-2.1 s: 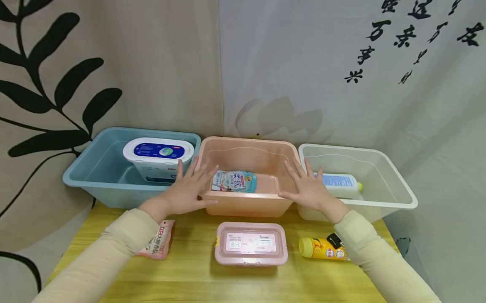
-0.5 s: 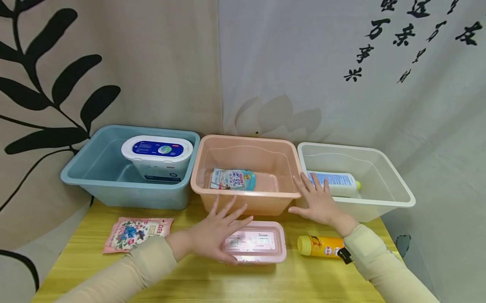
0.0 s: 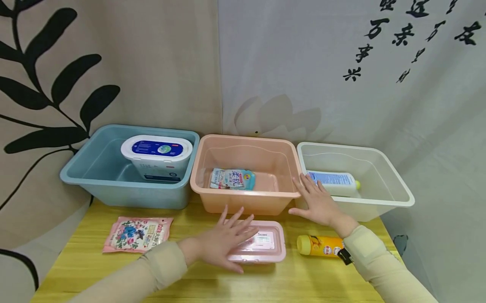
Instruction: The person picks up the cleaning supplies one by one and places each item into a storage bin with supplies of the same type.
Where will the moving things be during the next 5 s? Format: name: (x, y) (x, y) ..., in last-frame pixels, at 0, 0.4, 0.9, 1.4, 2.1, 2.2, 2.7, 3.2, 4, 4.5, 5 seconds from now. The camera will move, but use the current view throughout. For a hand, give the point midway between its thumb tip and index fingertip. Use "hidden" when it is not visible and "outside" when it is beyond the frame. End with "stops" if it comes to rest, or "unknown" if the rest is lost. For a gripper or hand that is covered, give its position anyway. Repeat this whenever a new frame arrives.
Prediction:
pink lidded plastic box: (251, 242) (251, 242) (251, 242) (250, 241) (248, 237) (247, 237) (232, 227) (216, 217) (191, 196) (173, 179) (154, 160)
left hand: (248, 248) (249, 250) (247, 249) (248, 247) (243, 244) (241, 243) (226, 234) (210, 225) (185, 206) (171, 189) (156, 171)

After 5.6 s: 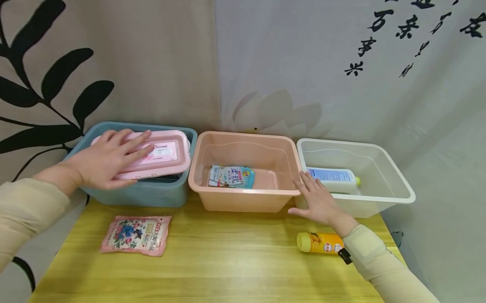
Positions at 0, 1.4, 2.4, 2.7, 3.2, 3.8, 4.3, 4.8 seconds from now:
pink lidded plastic box: (141, 155) (143, 162) (146, 164) (149, 168) stops
left hand: (145, 165) (145, 173) (146, 163) (145, 165) (142, 157) (144, 154) (142, 195) (142, 232)

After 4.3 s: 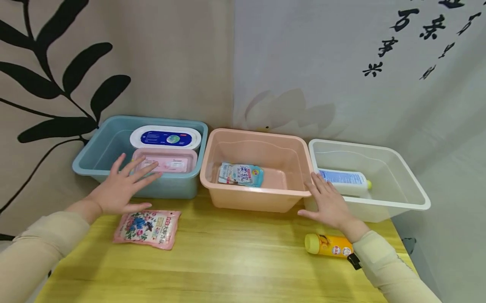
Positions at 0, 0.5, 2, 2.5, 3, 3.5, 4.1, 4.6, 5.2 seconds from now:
pink floral detergent pouch: (147, 228) (147, 228) (148, 229) (151, 235) (168, 235) (179, 227) (182, 223) (191, 218) (198, 216)
left hand: (155, 189) (154, 226) (151, 234) (154, 240) (169, 239) (177, 229) (179, 225) (187, 221) (194, 218)

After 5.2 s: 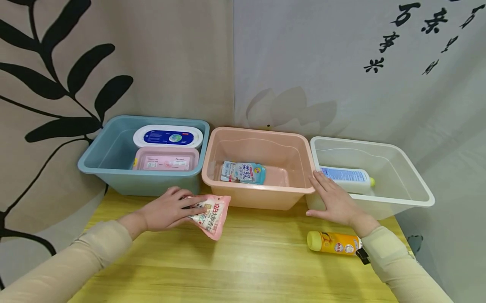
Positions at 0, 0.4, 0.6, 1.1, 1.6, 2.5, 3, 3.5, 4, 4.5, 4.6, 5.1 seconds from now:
pink floral detergent pouch: (200, 213) (204, 208) (207, 207) (214, 202) (225, 193) (243, 169) (246, 166) (252, 166) hidden hidden hidden hidden
left hand: (196, 215) (199, 210) (201, 209) (207, 206) (217, 195) (236, 172) (244, 165) (249, 166) (252, 158) (237, 158) (234, 158) (216, 165)

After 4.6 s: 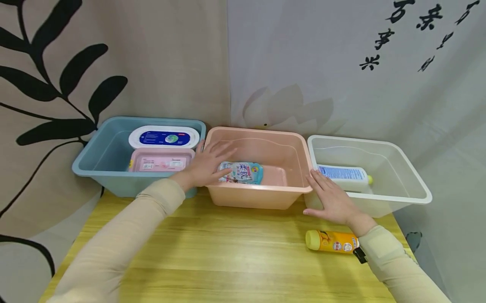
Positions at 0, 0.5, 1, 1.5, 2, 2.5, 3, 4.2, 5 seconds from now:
yellow dish soap bottle: (339, 242) (339, 242) (339, 242) (339, 242) (339, 242) (339, 242) (339, 242) (341, 242) (352, 236)
left hand: (230, 158) (213, 165) (210, 173) (207, 175) (207, 176) (207, 180) (202, 186) stops
right hand: (301, 192) (301, 192) (301, 193) (304, 193) (346, 223) (359, 240) (354, 240) (348, 241) (361, 242)

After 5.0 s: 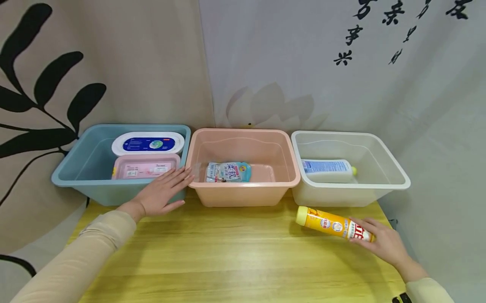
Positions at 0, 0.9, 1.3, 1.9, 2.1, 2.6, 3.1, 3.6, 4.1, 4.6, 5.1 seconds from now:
yellow dish soap bottle: (336, 225) (353, 215) (360, 204) (364, 173) (359, 166) (350, 158) (337, 160) (329, 163) (325, 164) (327, 173) (329, 183)
right hand: (346, 230) (363, 222) (373, 212) (378, 182) (370, 173) (360, 164) (346, 165) (337, 166) (330, 167) (331, 166) (335, 163)

